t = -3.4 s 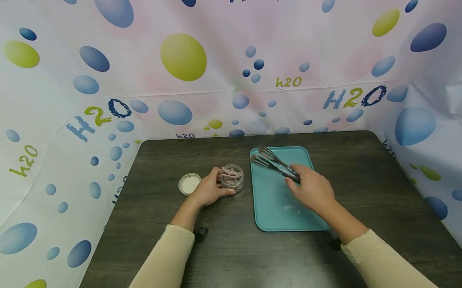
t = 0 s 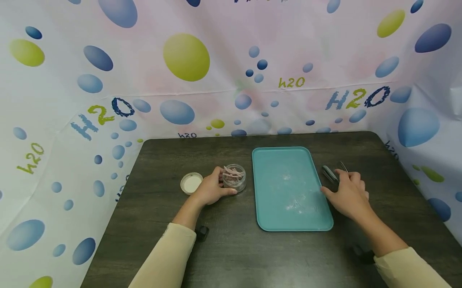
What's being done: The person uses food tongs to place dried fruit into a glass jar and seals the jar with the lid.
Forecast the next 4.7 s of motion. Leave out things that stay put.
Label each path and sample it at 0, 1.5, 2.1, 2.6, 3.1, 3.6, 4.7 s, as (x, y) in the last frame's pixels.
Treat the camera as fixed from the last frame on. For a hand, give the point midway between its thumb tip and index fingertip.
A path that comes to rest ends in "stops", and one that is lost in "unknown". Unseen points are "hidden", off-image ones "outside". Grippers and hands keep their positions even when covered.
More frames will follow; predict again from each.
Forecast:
left hand: (231, 181) (231, 182) (231, 183) (231, 183) (231, 184) (228, 185) (190, 185)
right hand: (330, 179) (259, 174) (240, 177) (237, 176) stops

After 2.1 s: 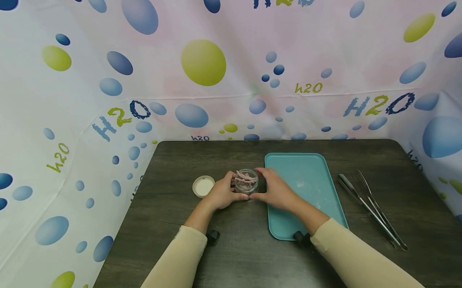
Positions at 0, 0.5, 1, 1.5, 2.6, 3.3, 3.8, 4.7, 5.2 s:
glass jar of dried fruit: (246, 182) (246, 182) (246, 182) (246, 184) (246, 185) (246, 184) (246, 185) (251, 187) (255, 190)
round white jar lid: (204, 186) (204, 186) (204, 186) (204, 186) (203, 187) (204, 187) (204, 188) (223, 186) (231, 185)
left hand: (243, 188) (243, 188) (243, 188) (240, 189) (202, 187) (204, 189) (204, 189) (223, 185) (231, 186)

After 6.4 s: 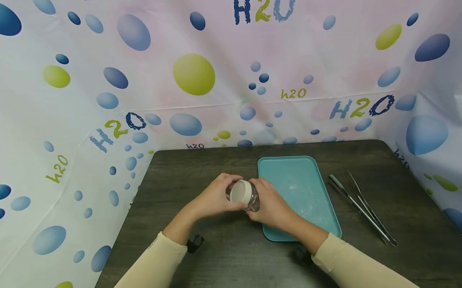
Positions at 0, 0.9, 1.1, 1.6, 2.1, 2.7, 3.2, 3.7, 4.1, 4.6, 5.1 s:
glass jar of dried fruit: (249, 197) (250, 201) (250, 201) (251, 204) (253, 209) (252, 202) (252, 204) (253, 205) (254, 207) (250, 200) (245, 197)
round white jar lid: (241, 193) (241, 197) (242, 198) (242, 202) (243, 206) (243, 198) (243, 200) (244, 203) (244, 205) (242, 195) (240, 191)
left hand: (244, 192) (244, 194) (245, 195) (246, 204) (247, 208) (243, 192) (247, 197) (248, 201) (248, 205) (243, 192) (229, 194)
right hand: (247, 198) (248, 201) (248, 201) (248, 204) (248, 207) (248, 202) (248, 204) (249, 206) (249, 207) (245, 199) (242, 195)

